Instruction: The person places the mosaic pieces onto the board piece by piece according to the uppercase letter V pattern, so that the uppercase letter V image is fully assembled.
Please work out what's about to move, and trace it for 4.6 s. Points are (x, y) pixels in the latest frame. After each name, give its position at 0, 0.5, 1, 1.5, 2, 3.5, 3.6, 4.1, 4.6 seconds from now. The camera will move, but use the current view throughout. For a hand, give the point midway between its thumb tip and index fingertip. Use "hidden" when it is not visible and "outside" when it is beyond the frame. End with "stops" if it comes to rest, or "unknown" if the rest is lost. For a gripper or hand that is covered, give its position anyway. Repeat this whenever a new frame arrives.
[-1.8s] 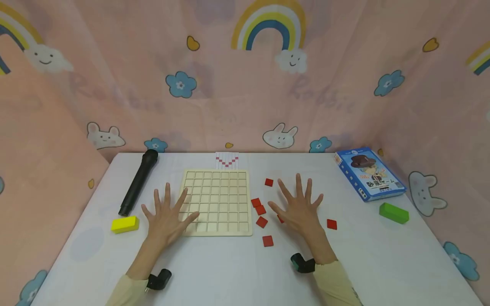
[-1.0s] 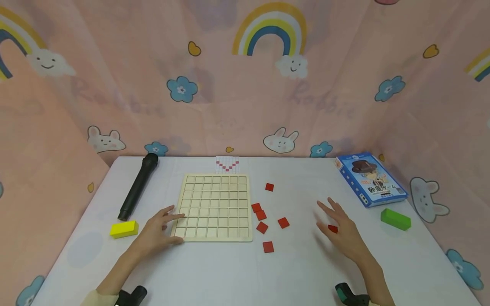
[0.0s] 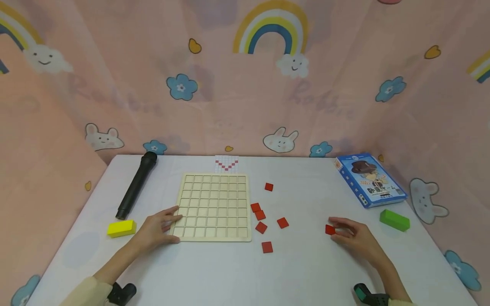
red square mosaic tile: (330, 229) (328, 229) (328, 229) (326, 228) (319, 222) (264, 214) (261, 214) (244, 214) (230, 217)
right hand: (335, 225) (336, 226) (336, 226) (335, 224) (328, 218) (274, 211) (270, 211) (254, 212) (238, 214)

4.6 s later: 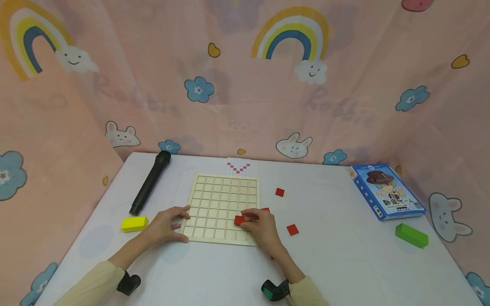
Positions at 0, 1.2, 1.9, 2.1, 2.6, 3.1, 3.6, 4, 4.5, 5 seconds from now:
red square mosaic tile: (240, 220) (221, 223) stops
red square mosaic tile: (279, 192) (279, 192) (279, 192) (279, 192) (280, 192) (280, 192) (279, 191) (281, 192) (276, 196) (263, 201)
right hand: (248, 218) (231, 219) (267, 207) (278, 202) (292, 190) (291, 190) (290, 190) (292, 191) (287, 194) (274, 199)

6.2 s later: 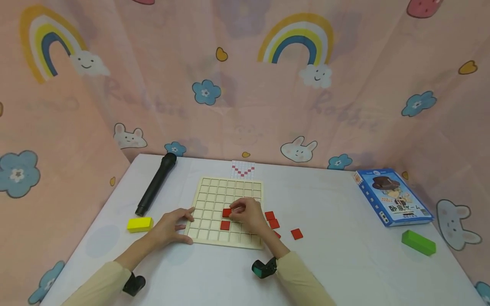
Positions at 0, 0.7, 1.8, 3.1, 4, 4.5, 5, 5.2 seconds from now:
red square mosaic tile: (227, 212) (219, 214) stops
red square mosaic tile: (297, 234) (297, 234) hidden (298, 229) (294, 226) (283, 219) (270, 211) (263, 208)
right hand: (237, 211) (230, 212) (265, 210) (307, 226) (304, 223) (293, 216) (279, 208) (273, 206)

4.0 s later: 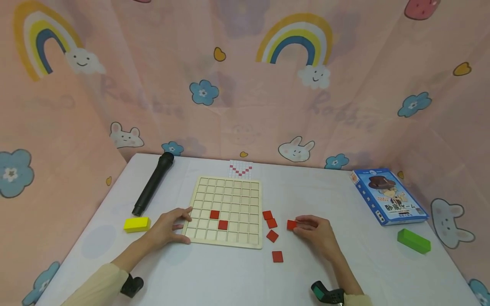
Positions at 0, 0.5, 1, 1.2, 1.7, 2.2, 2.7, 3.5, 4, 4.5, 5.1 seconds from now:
red square mosaic tile: (292, 225) (281, 219) (268, 211) (261, 208) (247, 205) (228, 203) (216, 204) (209, 205) stops
right hand: (302, 222) (291, 215) (277, 208) (271, 205) (256, 202) (238, 201) (225, 202) (219, 202) (220, 202) (231, 200) (280, 217)

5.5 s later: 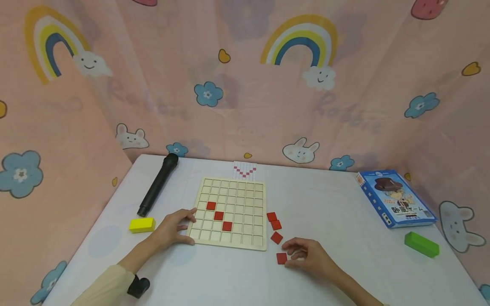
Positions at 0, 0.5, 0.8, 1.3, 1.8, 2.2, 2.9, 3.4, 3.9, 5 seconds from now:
red square mosaic tile: (282, 258) (282, 257) (281, 252) (279, 236) (274, 222) (267, 214) (252, 207) (242, 202) (232, 199) (210, 197)
right hand: (290, 253) (290, 254) (290, 249) (288, 233) (283, 219) (276, 213) (261, 204) (252, 200) (241, 197) (219, 195)

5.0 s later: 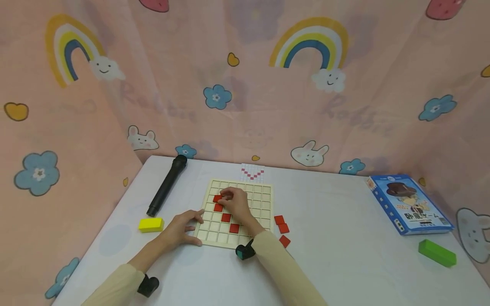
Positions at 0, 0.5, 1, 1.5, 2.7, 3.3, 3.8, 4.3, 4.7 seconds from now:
right hand: (226, 196) (224, 195) (224, 196) (234, 194) (280, 232) (293, 240) (293, 242) (297, 238) (299, 236)

